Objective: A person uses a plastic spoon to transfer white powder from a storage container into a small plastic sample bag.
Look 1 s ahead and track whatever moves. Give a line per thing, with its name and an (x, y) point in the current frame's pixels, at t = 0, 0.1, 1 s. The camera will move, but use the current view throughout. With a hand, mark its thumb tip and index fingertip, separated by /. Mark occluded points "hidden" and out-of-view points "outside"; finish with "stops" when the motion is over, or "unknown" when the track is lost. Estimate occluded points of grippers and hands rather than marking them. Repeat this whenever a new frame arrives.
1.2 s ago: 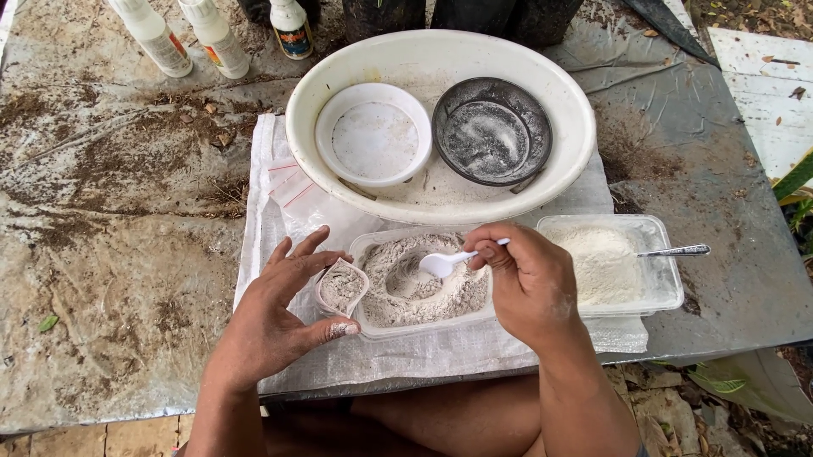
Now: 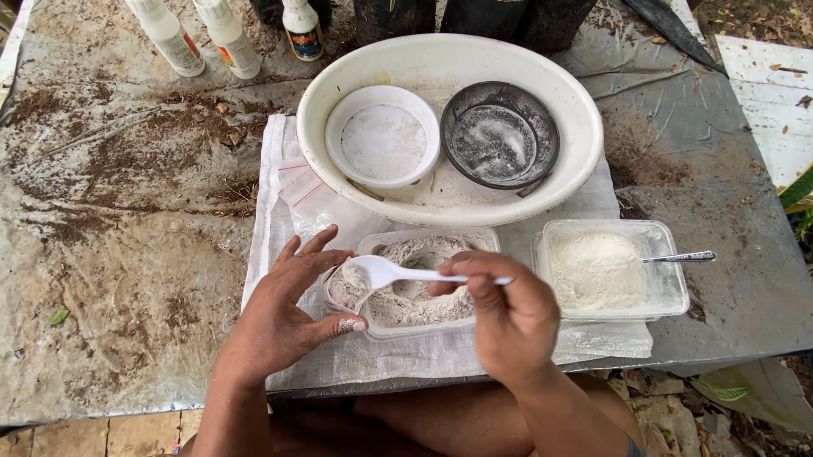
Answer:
white plastic spoon: (426, 274) (411, 285) (470, 265)
left hand: (363, 328)/(355, 257) (362, 329)/(355, 258) (348, 267)/(353, 260)
right hand: (470, 284)/(452, 272) (459, 304)/(440, 292) (496, 265)/(502, 231)

